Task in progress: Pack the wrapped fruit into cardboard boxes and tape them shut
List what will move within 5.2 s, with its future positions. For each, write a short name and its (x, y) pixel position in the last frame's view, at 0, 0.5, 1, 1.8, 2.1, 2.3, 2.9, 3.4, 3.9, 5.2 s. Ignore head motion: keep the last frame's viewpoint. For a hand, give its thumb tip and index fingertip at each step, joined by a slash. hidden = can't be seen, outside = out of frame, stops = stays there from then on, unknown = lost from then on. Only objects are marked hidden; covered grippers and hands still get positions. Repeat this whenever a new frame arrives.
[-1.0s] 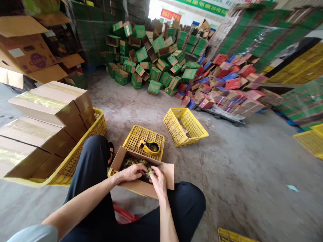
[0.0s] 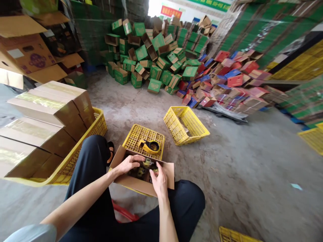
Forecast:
green fruit in spotted plastic wrap: (148, 163) (146, 167) (146, 170) (145, 167) (145, 168) (147, 170) (144, 165) (145, 169) stops
left hand: (140, 166)/(145, 162) (140, 160)/(140, 160) (140, 170)/(147, 159) (141, 166)/(141, 162) (142, 164)/(143, 162) (141, 165)/(145, 160) (141, 159)/(142, 162) (142, 162)/(139, 169) (142, 162)/(142, 166) (142, 162)/(141, 165)

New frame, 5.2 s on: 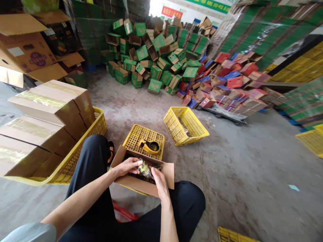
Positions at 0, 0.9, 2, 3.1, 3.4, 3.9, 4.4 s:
green fruit in spotted plastic wrap: (144, 169) (148, 170) (154, 167) (155, 172) stops
left hand: (143, 162)/(142, 165) (142, 170)/(147, 166) (140, 173)/(147, 171) (142, 161)/(143, 160) (141, 166)/(144, 161) stops
right hand: (151, 167)/(148, 167) (149, 175)/(151, 164) (156, 169)/(158, 173) (142, 175)/(135, 168) unknown

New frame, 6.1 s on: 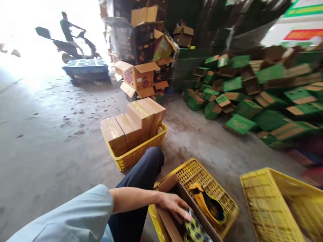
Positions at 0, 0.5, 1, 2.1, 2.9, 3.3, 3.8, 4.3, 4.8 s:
green fruit in spotted plastic wrap: (194, 229) (192, 223) (199, 236) (196, 240) (195, 239) (194, 241) outside outside outside
left hand: (191, 223)/(194, 220) (192, 210)/(185, 220) (192, 226)/(195, 221) (194, 222)/(187, 222) (188, 232)/(193, 221) outside/(198, 229) (183, 212)/(187, 208) (174, 220)/(181, 212) (179, 222)/(188, 218)

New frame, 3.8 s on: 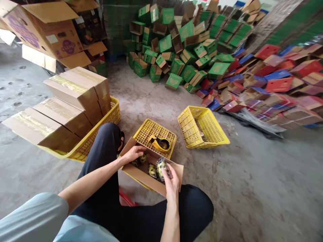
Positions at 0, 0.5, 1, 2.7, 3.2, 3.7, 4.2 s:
green fruit in spotted plastic wrap: (162, 168) (157, 168) (153, 169) hidden hidden hidden hidden
green fruit in spotted plastic wrap: (143, 159) (143, 160) (146, 157) hidden hidden (77, 131) (67, 134)
left hand: (145, 155)/(148, 150) (142, 163)/(146, 155) (144, 162)/(149, 156) unknown
right hand: (163, 168)/(166, 163) (156, 169)/(158, 165) (157, 165)/(157, 163) unknown

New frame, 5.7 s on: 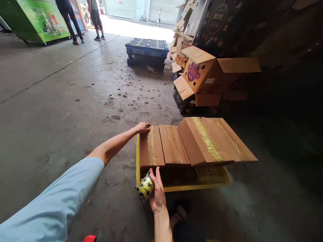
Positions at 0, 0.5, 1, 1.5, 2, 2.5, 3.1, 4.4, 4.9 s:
green fruit in spotted plastic wrap: (146, 188) (174, 210) outside hidden outside outside outside hidden hidden
left hand: (150, 129)/(151, 126) (164, 151)/(167, 145) unknown
right hand: (151, 174)/(156, 167) (183, 197)/(176, 191) unknown

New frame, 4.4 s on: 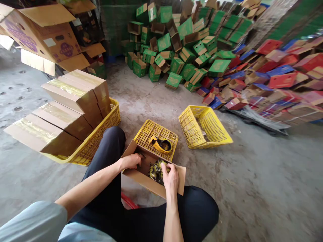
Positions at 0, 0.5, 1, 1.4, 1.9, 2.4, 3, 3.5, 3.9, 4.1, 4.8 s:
green fruit in spotted plastic wrap: hidden (151, 161) (154, 164) (157, 163) (156, 163) (152, 161) (152, 163) (149, 161) (155, 167) (154, 166) (151, 166)
right hand: (163, 163)/(165, 166) (157, 165)/(159, 158) (161, 165)/(160, 163) (164, 165)/(164, 163) (164, 165)/(163, 163) (159, 165)/(157, 165) (162, 166)/(161, 168) (154, 168)/(153, 160) (163, 165)/(160, 164) (162, 164)/(159, 165) (159, 167)/(156, 162)

